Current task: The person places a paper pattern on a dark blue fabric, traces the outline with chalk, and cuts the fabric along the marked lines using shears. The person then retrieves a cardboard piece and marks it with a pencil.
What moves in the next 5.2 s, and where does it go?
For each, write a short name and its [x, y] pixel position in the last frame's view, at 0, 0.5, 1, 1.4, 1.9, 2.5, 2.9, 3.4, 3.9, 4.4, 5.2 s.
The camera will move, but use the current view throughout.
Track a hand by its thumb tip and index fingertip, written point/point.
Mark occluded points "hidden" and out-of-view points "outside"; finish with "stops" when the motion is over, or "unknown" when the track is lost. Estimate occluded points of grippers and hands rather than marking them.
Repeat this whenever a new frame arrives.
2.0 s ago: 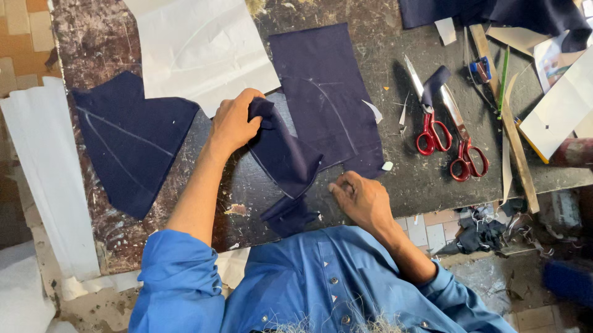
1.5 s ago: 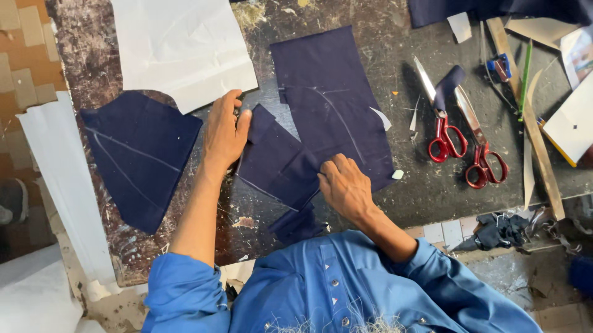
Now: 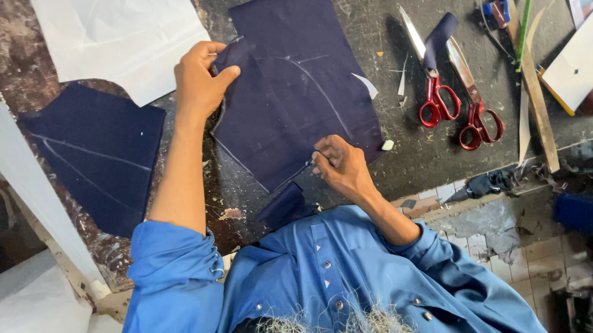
navy fabric panel with curved edge: [259, 125] [260, 115] [261, 122] [264, 121] [263, 121] [256, 102] [254, 110] [263, 113] [266, 116] [264, 114] [262, 122]
left hand: [237, 68]/[224, 48] [239, 57]/[230, 37] [246, 66]/[245, 48] [234, 55]/[226, 36] [234, 52]/[223, 34] [301, 103]/[264, 65] [300, 114]/[268, 76] [244, 141]/[224, 133] [243, 135]/[228, 133] [240, 134]/[225, 133] [249, 70]/[216, 31]
right hand: [314, 154]/[317, 148] [315, 155]/[320, 145] [315, 158]/[324, 148] [315, 157]/[323, 147] [317, 156]/[325, 149] [350, 140]/[354, 141] [379, 119]/[379, 113] [322, 157]/[316, 152] [320, 160]/[315, 155] [319, 163]/[315, 160] [342, 132]/[335, 121]

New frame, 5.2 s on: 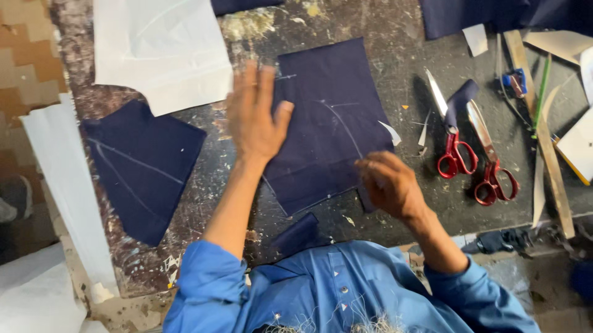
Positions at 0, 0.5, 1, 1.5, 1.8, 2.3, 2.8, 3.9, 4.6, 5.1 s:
navy fabric panel with curved edge: [290, 153] [266, 107] stops
white paper pattern: [162, 51] [166, 38] [321, 124] [317, 136] [328, 138] [323, 138] [320, 137] [323, 137] [320, 137] [321, 132]
left hand: [287, 107]/[265, 72] [204, 93]/[201, 91] [284, 182]/[279, 167] [274, 183]/[275, 170] [285, 192]/[283, 175] [298, 178]/[283, 172] [371, 144]/[358, 105] [266, 153]/[233, 145] [261, 154]/[232, 149] [342, 147]/[336, 109]
right hand: [364, 172]/[358, 161] [405, 125]/[410, 105] [399, 148]/[396, 131] [391, 156]/[392, 154] [399, 155]/[400, 157] [394, 157]/[400, 156] [391, 158]/[398, 156] [391, 153]/[397, 155] [388, 151]/[394, 153] [387, 149]/[394, 154]

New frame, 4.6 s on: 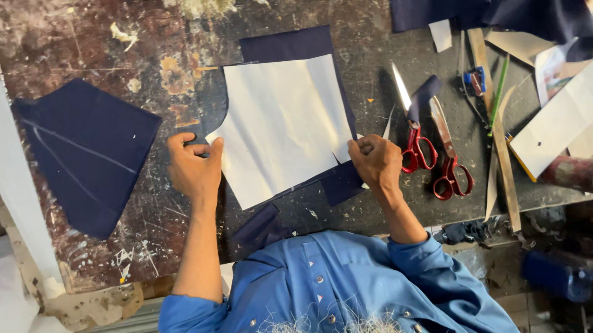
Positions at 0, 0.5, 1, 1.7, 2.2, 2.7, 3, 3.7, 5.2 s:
small pale tailor's chalk: [365, 186] [365, 186] [365, 186] [365, 186] [365, 186] [368, 183] [371, 181] [262, 65] [364, 135]
left hand: [220, 143]/[188, 137] [305, 139]/[297, 100] [310, 144]/[297, 104] [311, 147]/[294, 107] [295, 139]/[275, 103] [322, 121]/[313, 84] [323, 119]/[314, 81] [320, 117]/[306, 94] [344, 140]/[326, 66]
right hand: [350, 144]/[357, 146] [350, 142]/[357, 147] [351, 146]/[357, 148] [341, 137]/[341, 121] [318, 132]/[313, 99] [364, 177]/[365, 163] [367, 176]/[370, 166] [268, 65]/[264, 58] [352, 122]/[357, 109]

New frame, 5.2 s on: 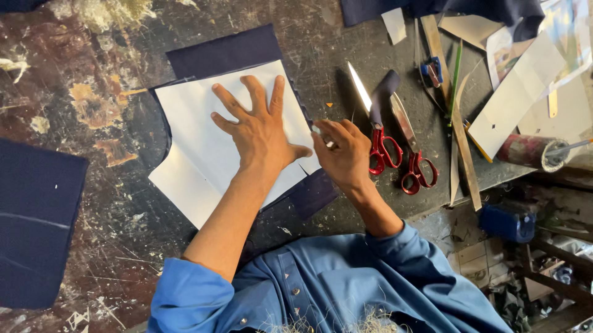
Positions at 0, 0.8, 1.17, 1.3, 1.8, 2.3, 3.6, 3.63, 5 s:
white paper pattern: [232, 139] [232, 141] [231, 141] [232, 141] [234, 141] [475, 46] stops
small pale tailor's chalk: [329, 144] [309, 182] [304, 183] [308, 181] [330, 167] [352, 154] [357, 147] stops
shiny red-handled shears: [376, 128] [376, 128] [376, 128] [376, 128] [376, 128] [376, 128] [376, 128] [376, 128] [364, 200]
left hand: [309, 154]/[278, 76] [306, 154]/[283, 91] [309, 153]/[284, 92] [308, 154]/[284, 93] [307, 154]/[284, 92] [296, 196]/[283, 141] [341, 211]/[334, 207] [343, 211]/[334, 208] [326, 208]/[327, 200]
right hand: [315, 135]/[318, 121] [318, 190]/[310, 186] [316, 186]/[308, 181] [321, 183]/[312, 179] [329, 182]/[317, 179] [354, 159]/[355, 147] [392, 171]/[402, 151] [391, 172]/[401, 152] [375, 221]/[397, 212]

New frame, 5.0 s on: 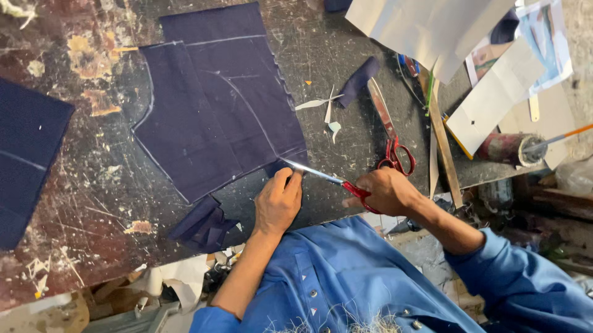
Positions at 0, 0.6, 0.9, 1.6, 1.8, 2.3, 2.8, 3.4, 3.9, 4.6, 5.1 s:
shiny red-handled shears: [339, 181] [324, 186] [318, 175] [313, 172] [312, 166] [300, 143] [288, 115] [323, 94] [378, 115] [342, 139] [330, 129]
small square navy fabric offcut: hidden hidden hidden hidden hidden hidden hidden hidden hidden [290, 171] [300, 180]
left hand: [298, 182]/[300, 173] [294, 180]/[299, 170] [295, 180]/[301, 169] [296, 184]/[300, 171] [294, 182]/[296, 173] [288, 184]/[292, 177] [287, 185]/[291, 178] [296, 182]/[297, 173] [301, 184]/[301, 172] [300, 187]/[304, 173] [314, 196]/[310, 180]
right hand: [350, 204]/[373, 198] [319, 202]/[331, 216] [309, 192]/[327, 206] [308, 186]/[318, 204] [304, 178]/[314, 197] [290, 151]/[304, 176] [276, 124]/[297, 150] [313, 107]/[328, 129] [398, 125]/[416, 116] [359, 153]/[380, 134] [354, 150]/[356, 134]

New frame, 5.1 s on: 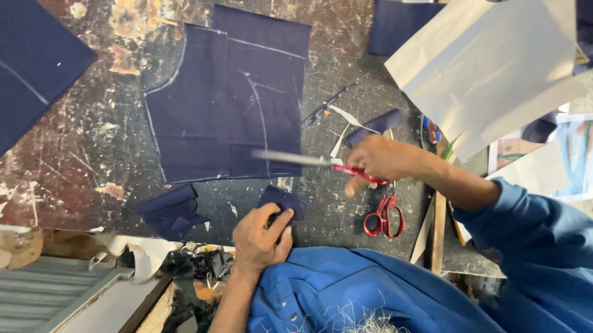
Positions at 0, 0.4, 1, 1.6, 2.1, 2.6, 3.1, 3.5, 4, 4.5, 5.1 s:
rectangular chalk-marked navy fabric: [265, 97] [265, 97] [265, 97] [265, 97] [265, 97] [268, 110] [250, 147] [246, 158] stops
small pale tailor's chalk: [337, 162] [337, 162] [243, 44] [287, 62] [373, 46] stops
shiny red-handled shears: [332, 164] [373, 84] [373, 84] [373, 84] [373, 84] [375, 88] [369, 113] [343, 236] [313, 208] [313, 208] [296, 177]
small square navy fabric offcut: [284, 203] [280, 208] [280, 208] [280, 208] [280, 208] [280, 208] [280, 208] [278, 227] [269, 222] stops
left hand: [290, 225]/[292, 207] [236, 108]/[218, 77] [246, 83]/[219, 42] [245, 85]/[219, 42] [268, 98]/[236, 58] [276, 134]/[256, 93] [256, 187]/[259, 145] [268, 235]/[270, 232] [247, 153]/[236, 115] stops
right hand: [347, 194]/[356, 178] [338, 174]/[338, 153] [241, 42]/[238, 30] [287, 60]/[283, 49] [365, 66]/[373, 41] [386, 125]/[395, 101] [360, 137]/[370, 145] [353, 259]/[357, 272] [299, 229]/[320, 243] [296, 229]/[317, 243] [278, 193]/[297, 214]

